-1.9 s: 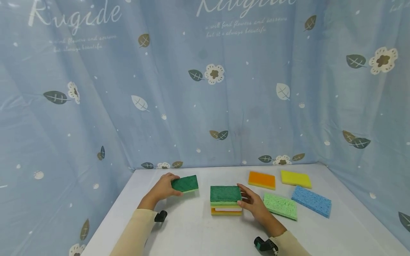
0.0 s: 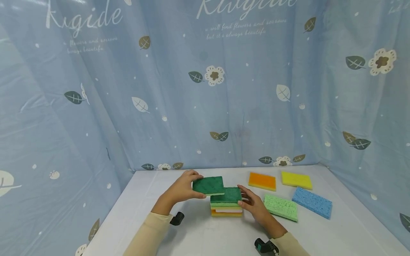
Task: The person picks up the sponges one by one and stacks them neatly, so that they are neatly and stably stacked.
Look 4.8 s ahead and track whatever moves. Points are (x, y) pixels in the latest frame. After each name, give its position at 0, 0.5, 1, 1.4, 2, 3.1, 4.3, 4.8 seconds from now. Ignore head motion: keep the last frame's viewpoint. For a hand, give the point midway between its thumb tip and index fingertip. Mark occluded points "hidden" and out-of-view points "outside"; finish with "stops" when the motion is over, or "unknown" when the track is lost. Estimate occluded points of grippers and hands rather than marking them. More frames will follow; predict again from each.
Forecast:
dark green scouring sponge: (208, 186) (217, 189) (222, 189) (225, 191) stops
left hand: (204, 189) (213, 192) (217, 193) (221, 193) (222, 195) (219, 193) (212, 191) (213, 192)
right hand: (238, 195) (238, 195) (238, 195) (238, 195) (238, 195) (238, 196) (260, 199) (278, 208)

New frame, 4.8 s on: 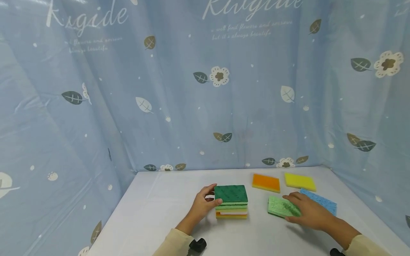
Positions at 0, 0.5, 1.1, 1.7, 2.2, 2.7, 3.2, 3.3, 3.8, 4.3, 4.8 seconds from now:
light green sponge: (284, 208) (284, 208) (284, 207) (279, 195) (272, 189) (263, 186) (252, 188) (249, 188) (240, 189) (233, 189) (232, 189)
right hand: (284, 210) (289, 216) (288, 213) (283, 199) (277, 193) (266, 190) (256, 191) (253, 191) (243, 192) (237, 193) (235, 194)

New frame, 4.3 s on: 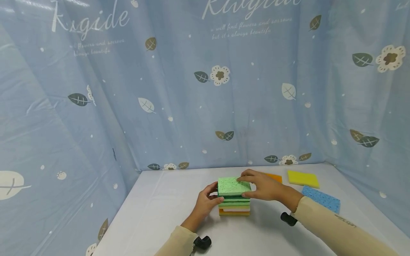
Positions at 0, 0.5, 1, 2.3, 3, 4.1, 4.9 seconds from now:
right hand: (238, 190) (237, 191) (237, 192) (259, 193) (293, 202) (317, 204) (325, 210)

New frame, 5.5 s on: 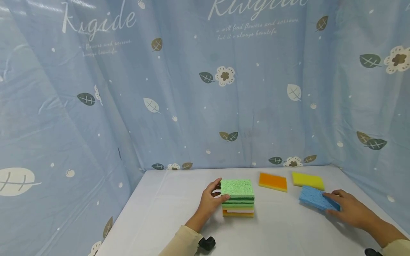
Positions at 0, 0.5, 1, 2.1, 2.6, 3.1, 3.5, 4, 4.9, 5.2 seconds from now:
blue sponge: (320, 199) (301, 191) (286, 183) (258, 181) (246, 183) (238, 183) stops
right hand: (325, 207) (306, 198) (290, 189) (261, 185) (249, 187) (241, 187) stops

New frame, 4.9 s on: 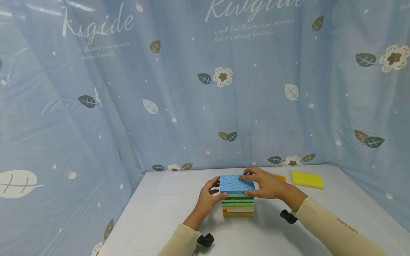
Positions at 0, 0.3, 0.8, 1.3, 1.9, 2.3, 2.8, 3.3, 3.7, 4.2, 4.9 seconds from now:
orange sponge: (281, 178) (281, 178) (281, 178) (281, 178) (271, 182) (271, 181) (270, 179) (270, 178) (270, 179) (269, 178) (266, 169)
right hand: (241, 188) (242, 188) (254, 187) (268, 189) (274, 187) (273, 184) (272, 185) (274, 185) (273, 185) (272, 183) (267, 173)

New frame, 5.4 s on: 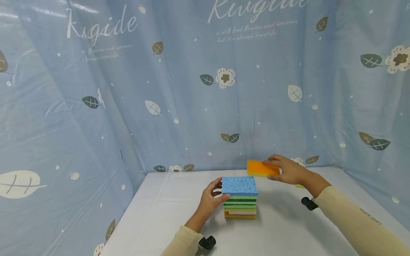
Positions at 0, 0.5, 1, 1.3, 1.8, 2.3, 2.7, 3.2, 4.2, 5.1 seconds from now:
orange sponge: (263, 169) (257, 168) (249, 175) (245, 179) (240, 181) stops
right hand: (265, 171) (258, 171) (250, 178) (246, 182) (241, 185) (239, 185) (239, 186) (239, 186) (252, 184) (291, 182)

